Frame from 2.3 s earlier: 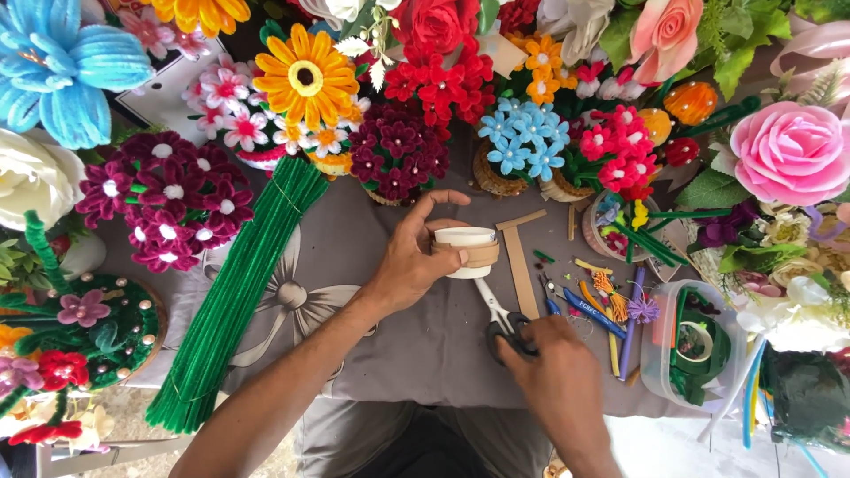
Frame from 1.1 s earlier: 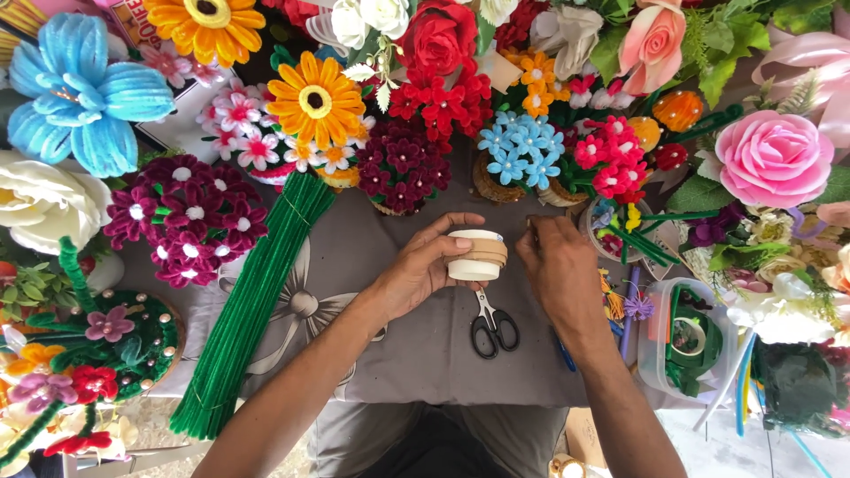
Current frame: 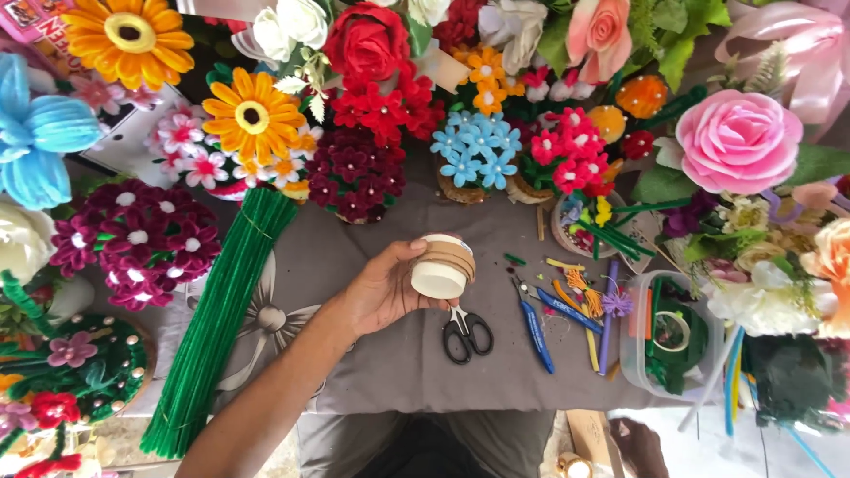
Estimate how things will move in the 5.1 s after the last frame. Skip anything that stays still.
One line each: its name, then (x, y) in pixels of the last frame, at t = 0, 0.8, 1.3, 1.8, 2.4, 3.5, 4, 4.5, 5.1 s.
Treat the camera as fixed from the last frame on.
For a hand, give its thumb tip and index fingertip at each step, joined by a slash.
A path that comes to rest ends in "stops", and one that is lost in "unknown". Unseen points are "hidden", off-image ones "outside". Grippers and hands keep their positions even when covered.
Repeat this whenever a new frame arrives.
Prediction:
white paper cup wrapped with brown strip: (442, 267) (446, 267) (443, 306) (422, 298) (413, 298) (407, 291) (408, 291) (412, 298) (410, 288)
left hand: (424, 246)/(459, 243) (449, 304)/(439, 221) (452, 345)/(430, 252) (414, 316)/(404, 258) (407, 296)/(405, 259) (397, 282)/(401, 255) (402, 279)/(404, 254) (400, 305)/(403, 265) (385, 280)/(399, 265)

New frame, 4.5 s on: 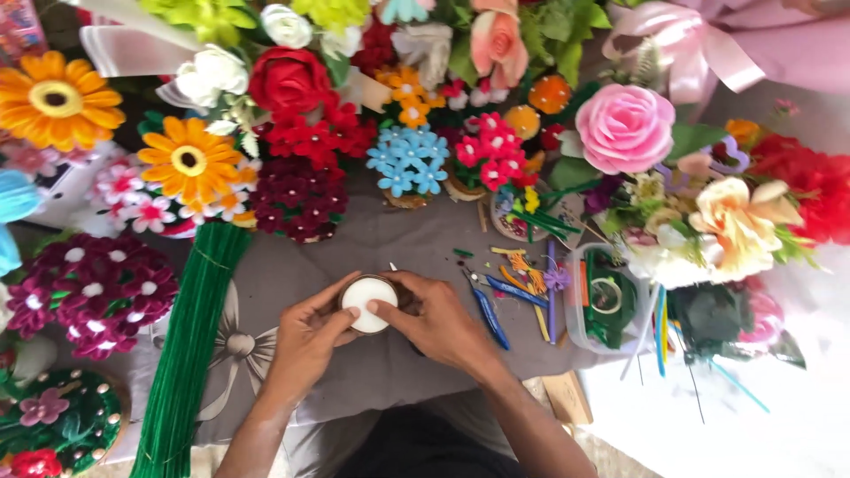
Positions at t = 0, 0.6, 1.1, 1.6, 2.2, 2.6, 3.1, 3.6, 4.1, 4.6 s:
white paper cup wrapped with brown strip: (369, 303) (369, 291) (372, 294) (348, 285) (361, 289) (360, 296) (340, 300) (320, 299) (306, 315) (305, 336)
black-handled scissors: (405, 340) (405, 340) (405, 340) (405, 340) (405, 340) (405, 340) (405, 340) (417, 316) (429, 312) (453, 319)
left hand: (360, 310)/(359, 273) (339, 291)/(354, 274) (346, 309)/(360, 284) (303, 292)/(342, 277) (322, 296)/(355, 282) (326, 303)/(361, 289) (315, 316)/(332, 289) (286, 315)/(316, 290) (302, 335)/(293, 303) (304, 363)/(287, 323)
right hand: (370, 304)/(371, 277) (366, 332)/(366, 265) (374, 314)/(368, 273) (396, 283)/(389, 256) (360, 316)/(358, 270) (362, 322)/(358, 276) (396, 321)/(405, 284) (423, 342)/(449, 325) (437, 336)/(456, 330) (451, 343)/(472, 330)

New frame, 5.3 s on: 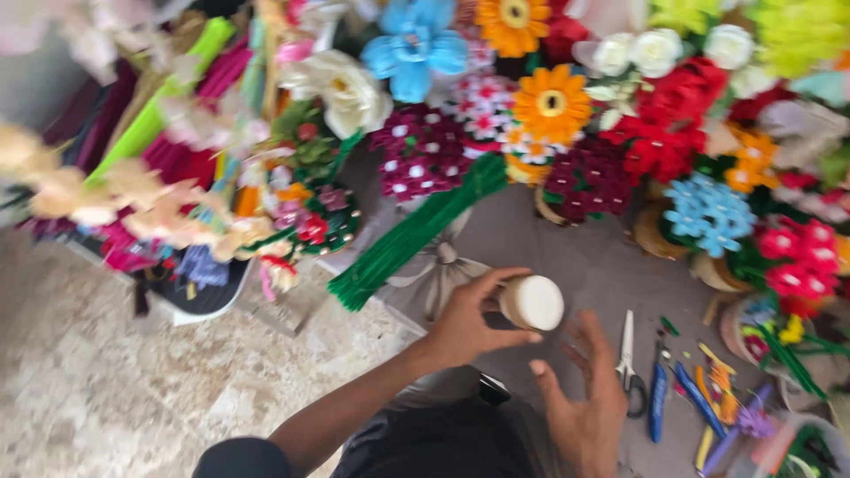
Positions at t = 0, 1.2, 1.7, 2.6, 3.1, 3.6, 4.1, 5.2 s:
white paper cup wrapped with brown strip: (531, 303) (551, 277) stops
lime green pipe cleaner bundle: (162, 100) (162, 100) (162, 100) (113, 140) (123, 128) (67, 169) outside outside
magenta pipe cleaner bundle: (179, 157) (179, 157) (179, 157) (179, 157) (179, 157) (179, 157) (179, 157) (199, 157)
tan pipe cleaner bundle: outside outside outside outside outside (21, 149) (75, 123) (71, 136)
right hand: (539, 360)/(586, 315) (508, 301)/(574, 261) (420, 352)/(442, 315) (388, 403)/(391, 408) (388, 398)/(393, 409) (388, 397)/(394, 409) (390, 396)/(396, 408) (389, 397)/(400, 405)

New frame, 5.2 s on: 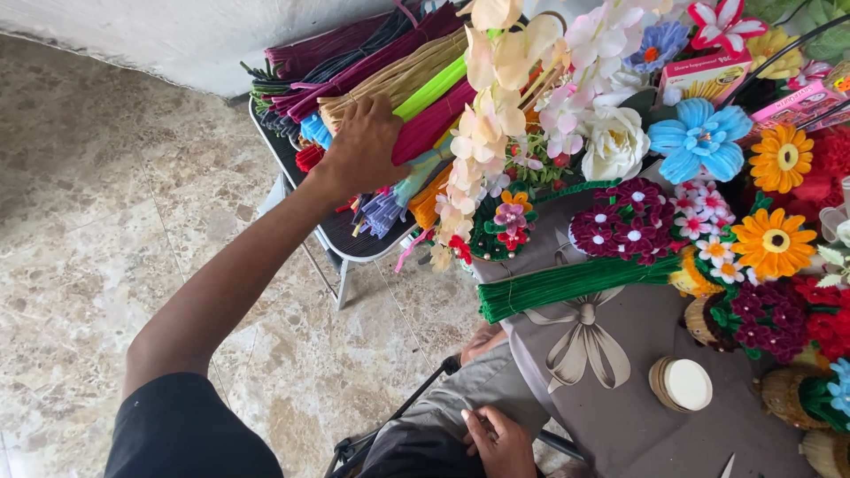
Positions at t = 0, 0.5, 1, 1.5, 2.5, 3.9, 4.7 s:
lime green pipe cleaner bundle: (432, 88) (432, 88) (432, 88) (432, 88) (433, 48) (429, 38) (554, 52)
magenta pipe cleaner bundle: (428, 126) (421, 122) (428, 101) (436, 99) (433, 78) (438, 81) (495, 75)
pale blue and green pipe cleaner bundle: (422, 170) (422, 170) (422, 170) (437, 144) (428, 104) (429, 116) (486, 94)
left hand: (413, 172)/(394, 133) (398, 157)/(401, 104) (381, 120)/(401, 122) (421, 182)/(404, 121) (403, 134)/(389, 98) (387, 162)/(392, 112) (387, 153)/(394, 103)
right hand: (466, 414)/(469, 427) (437, 416)/(444, 407) (372, 253)/(388, 217) (372, 238)/(388, 195) (374, 182)/(382, 182) (381, 169)/(381, 183) (364, 164)/(364, 163)

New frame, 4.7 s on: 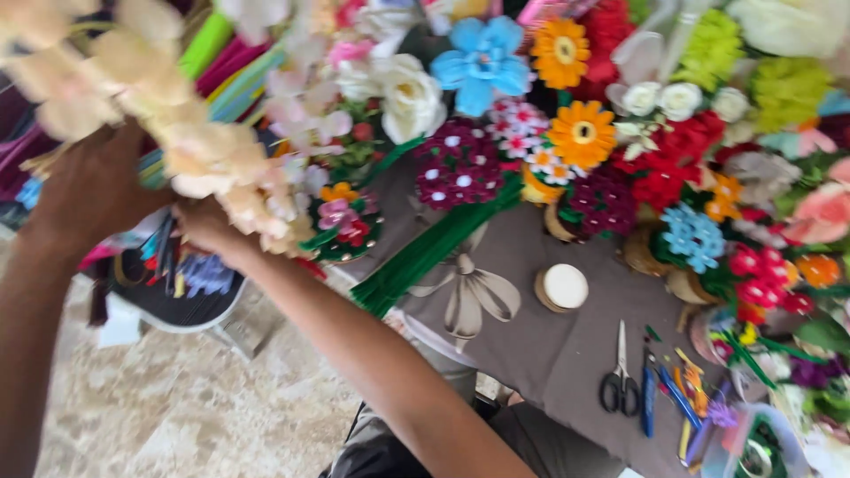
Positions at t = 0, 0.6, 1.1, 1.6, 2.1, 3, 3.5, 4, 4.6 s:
lime green pipe cleaner bundle: (203, 46) (191, 67) (195, 49) (205, 29) (134, 77) (144, 64) (146, 71) (131, 84) (107, 98)
magenta pipe cleaner bundle: (232, 69) (210, 81) (220, 72) (235, 52) (160, 97) (175, 89) (181, 97) (173, 114) (148, 141)
pale blue and green pipe cleaner bundle: (246, 90) (227, 107) (233, 101) (233, 94) (131, 147) (131, 143) (135, 155) (98, 182) (49, 245)
pale yellow pipe cleaner strands: hidden hidden hidden (182, 240) (207, 210) (196, 228) (203, 267) (210, 269) (203, 277)
left hand: (173, 199)/(146, 139) (176, 187)/(153, 130) (179, 213)/(134, 125) (156, 208)/(145, 140) (145, 195)/(133, 133) (157, 196)/(140, 134) (169, 205)/(149, 144) (187, 202)/(155, 160) (128, 208)/(87, 167)
right hand: (168, 214)/(168, 213) (169, 206)/(166, 221) (184, 203)/(175, 211) (186, 197)/(182, 213) (203, 196)/(197, 204) (190, 209)/(185, 222) (184, 284)/(187, 298) (194, 285)/(198, 301) (184, 290)/(188, 303)

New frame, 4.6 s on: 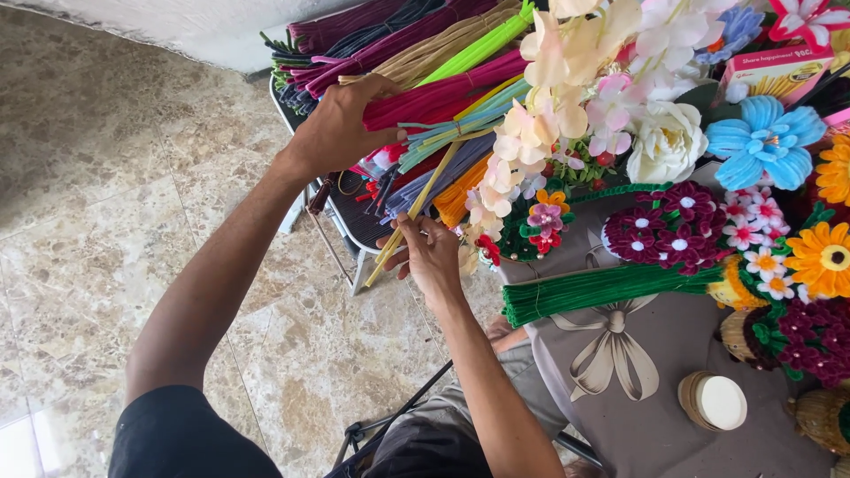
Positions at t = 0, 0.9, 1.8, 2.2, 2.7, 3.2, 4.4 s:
lime green pipe cleaner bundle: (475, 52) (460, 65) stops
magenta pipe cleaner bundle: (449, 93) (448, 117) (454, 108) (454, 106) (464, 100) (464, 100) (468, 92)
pale yellow pipe cleaner strands: (413, 212) (385, 217) (350, 230) stops
left hand: (405, 135)/(400, 93) (406, 171)/(407, 138) (400, 189)/(412, 122) (398, 184)/(410, 124) (435, 172)/(422, 115) (433, 172)/(435, 119) (427, 156)/(431, 114)
right hand: (400, 215)/(392, 226) (380, 219)/(375, 232) (385, 226)/(388, 228) (403, 216)/(419, 214) (414, 209)/(401, 220) (411, 206)/(406, 224) (408, 204)/(403, 217)

